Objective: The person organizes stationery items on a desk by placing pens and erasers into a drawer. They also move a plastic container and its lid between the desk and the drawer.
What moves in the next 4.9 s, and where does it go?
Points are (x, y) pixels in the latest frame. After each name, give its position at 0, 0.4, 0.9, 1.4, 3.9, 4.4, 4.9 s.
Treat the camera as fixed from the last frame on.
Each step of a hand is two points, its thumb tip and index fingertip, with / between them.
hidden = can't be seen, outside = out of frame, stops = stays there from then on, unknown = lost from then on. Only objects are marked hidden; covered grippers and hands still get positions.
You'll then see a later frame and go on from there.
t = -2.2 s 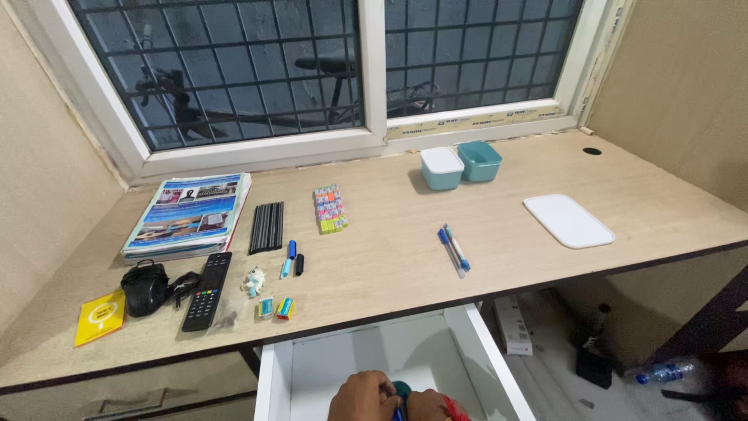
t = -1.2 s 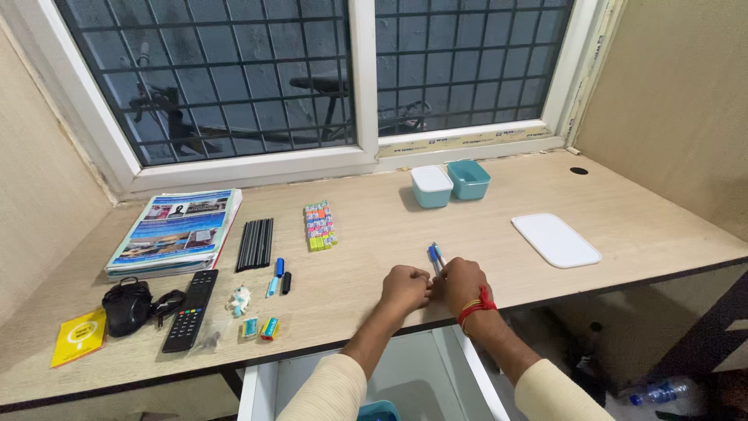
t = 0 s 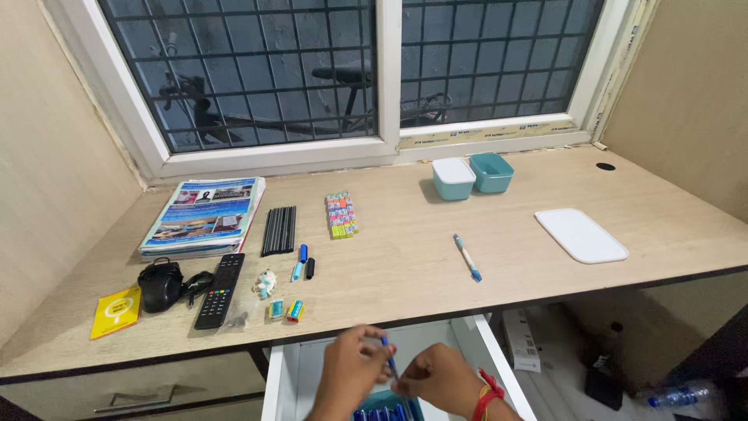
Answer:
blue ballpoint pen: (390, 360) (402, 397) (407, 420) hidden hidden hidden hidden
left hand: (393, 348)/(386, 339) (403, 394)/(399, 387) (405, 416)/(402, 414) (418, 343)/(419, 342) unknown
right hand: (398, 389)/(411, 394) (420, 419)/(425, 413) (425, 413)/(431, 410) (424, 357)/(432, 360) (412, 420)/(416, 420) (416, 386)/(417, 386) (454, 332)/(450, 330)

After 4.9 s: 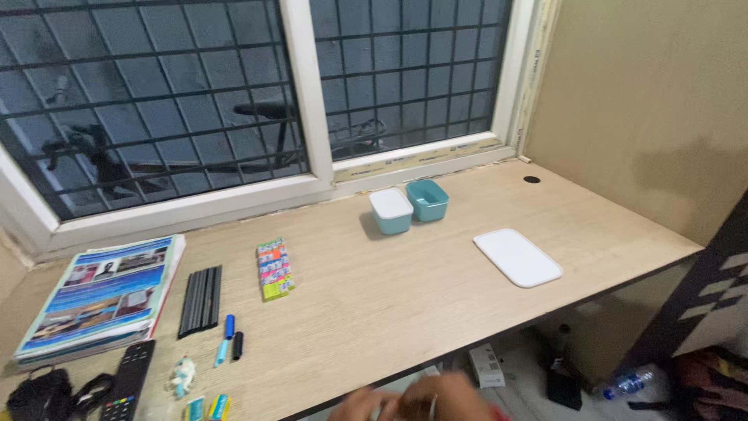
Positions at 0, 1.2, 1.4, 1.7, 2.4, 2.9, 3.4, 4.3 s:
large white lid: (517, 257) (385, 315) (344, 340) (319, 377) outside outside outside outside
left hand: (401, 403)/(401, 401) (409, 383)/(385, 318) outside/(345, 349) outside/(321, 382) outside outside outside outside
right hand: (411, 404)/(407, 401) (396, 359)/(396, 326) (356, 396)/(356, 354) outside/(337, 394) outside/(363, 413) outside outside outside

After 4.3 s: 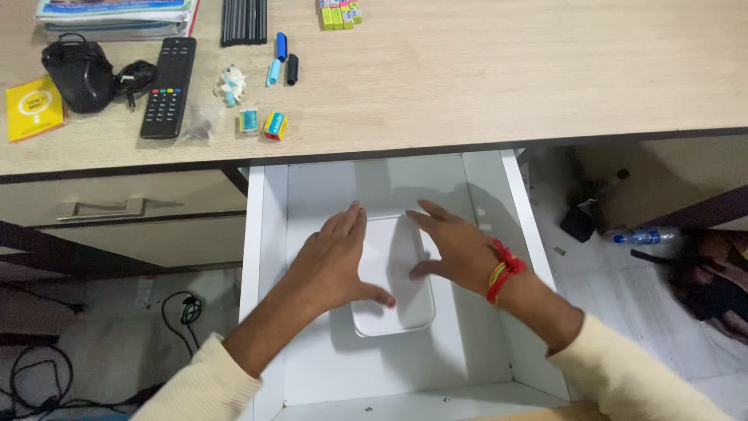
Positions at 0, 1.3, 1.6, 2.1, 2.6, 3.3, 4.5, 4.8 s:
large white lid: (392, 275) (387, 262) (389, 263) (387, 263) (386, 275) (434, 190) (453, 43) outside
large teal container: (393, 292) (393, 292) (389, 275) (388, 276) (386, 285) (429, 207) (447, 83) (444, 22)
left hand: (387, 309)/(358, 214) (364, 301)/(331, 261) (363, 306)/(351, 304) (362, 305)/(343, 290) (363, 308)/(353, 285) (386, 228)/(379, 211) (433, 118)/(426, 63) (416, 50)/(424, 3)
right hand: (411, 280)/(409, 210) (417, 293)/(437, 257) (420, 291)/(428, 304) (420, 292)/(429, 297) (419, 311)/(416, 299) (476, 222)/(480, 207) (473, 115)/(457, 73) (463, 48)/(449, 16)

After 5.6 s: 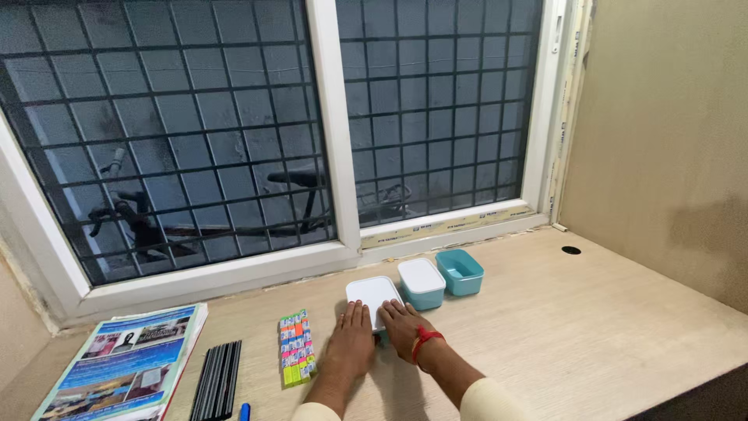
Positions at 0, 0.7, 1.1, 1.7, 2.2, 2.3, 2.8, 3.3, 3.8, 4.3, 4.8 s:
large white lid: (374, 301) (379, 315) stops
large teal container: (376, 320) (383, 336) stops
small teal container: (423, 295) (426, 305) (435, 317) (435, 323) (404, 303) (391, 311) outside outside hidden hidden hidden
small white lid: (421, 275) (426, 281) (427, 292) (429, 298) (396, 268) (385, 271) outside outside outside outside outside
left hand: (372, 336)/(364, 304) (408, 303)/(404, 301) (421, 311)/(418, 321) (417, 310)/(415, 321) (385, 279)/(373, 276) (372, 280)/(355, 267) outside outside outside outside outside
right hand: (398, 341)/(382, 308) (444, 302)/(435, 303) (450, 295)/(446, 297) (449, 307)/(454, 310) (428, 280)/(427, 278) (418, 280)/(415, 273) outside outside outside outside outside

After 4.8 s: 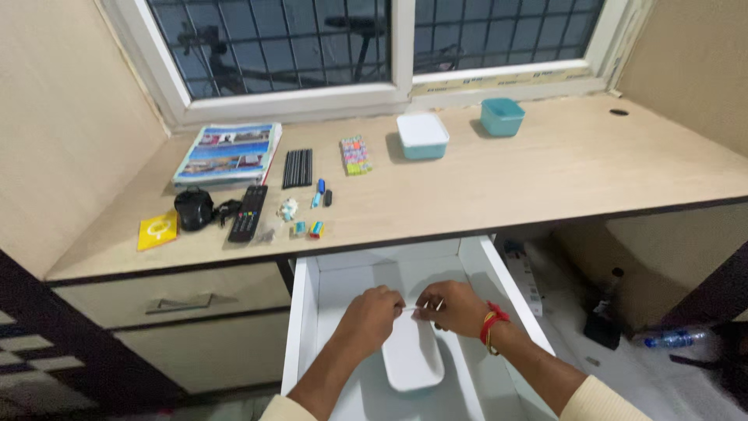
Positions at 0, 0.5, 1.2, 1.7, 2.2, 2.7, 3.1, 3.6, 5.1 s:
small teal container: (413, 364) (412, 419) outside (407, 415) (407, 415) (407, 415) (407, 415) (407, 415) (407, 326)
small white lid: (411, 350) (409, 361) (408, 358) (405, 347) (418, 301) (458, 195) (499, 181) (502, 197) (503, 197)
left hand: (398, 311)/(400, 311) (388, 324)/(397, 324) (395, 316)/(396, 318) (396, 302)/(397, 304) (390, 286)/(400, 295) (380, 266)/(398, 292) (380, 266)/(399, 293) (381, 266)/(396, 293) (380, 306)/(377, 318)
right hand: (415, 315)/(422, 312) (416, 323)/(424, 327) (412, 312)/(424, 327) (436, 308)/(413, 291) (440, 293)/(421, 281) (478, 220)/(476, 209) (525, 191)/(520, 192) (530, 208)/(530, 204) (427, 314)/(428, 302)

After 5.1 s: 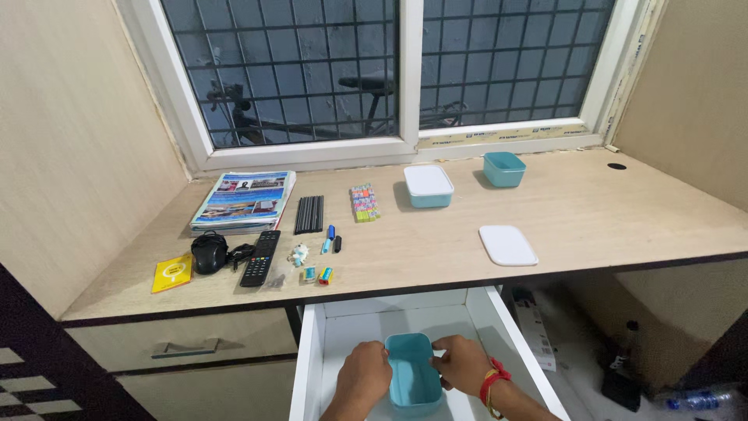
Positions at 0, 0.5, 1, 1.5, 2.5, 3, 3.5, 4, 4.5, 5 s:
small teal container: (413, 374) (410, 358) (410, 358) hidden hidden hidden hidden hidden hidden hidden
bunch of colorful erasers: (365, 202) (365, 202) (365, 202) (365, 202) (376, 205) (375, 226) (381, 246) stops
left hand: (385, 352)/(382, 365) (383, 334)/(378, 340) (367, 214)/(370, 219) (349, 189)/(353, 202) (364, 172)/(367, 183) (364, 186)/(368, 197) (371, 196)/(371, 204) (356, 197)/(363, 206) (343, 210)/(352, 215) (371, 266)/(364, 251)
right hand: (432, 362)/(433, 349) (434, 334)/(433, 328) (414, 231)/(411, 227) (395, 209)/(393, 214) (368, 195)/(367, 191) (366, 216)/(366, 205) (371, 230)/(372, 212) (383, 216)/(381, 208) (403, 221)/(395, 216) (415, 279)/(414, 258)

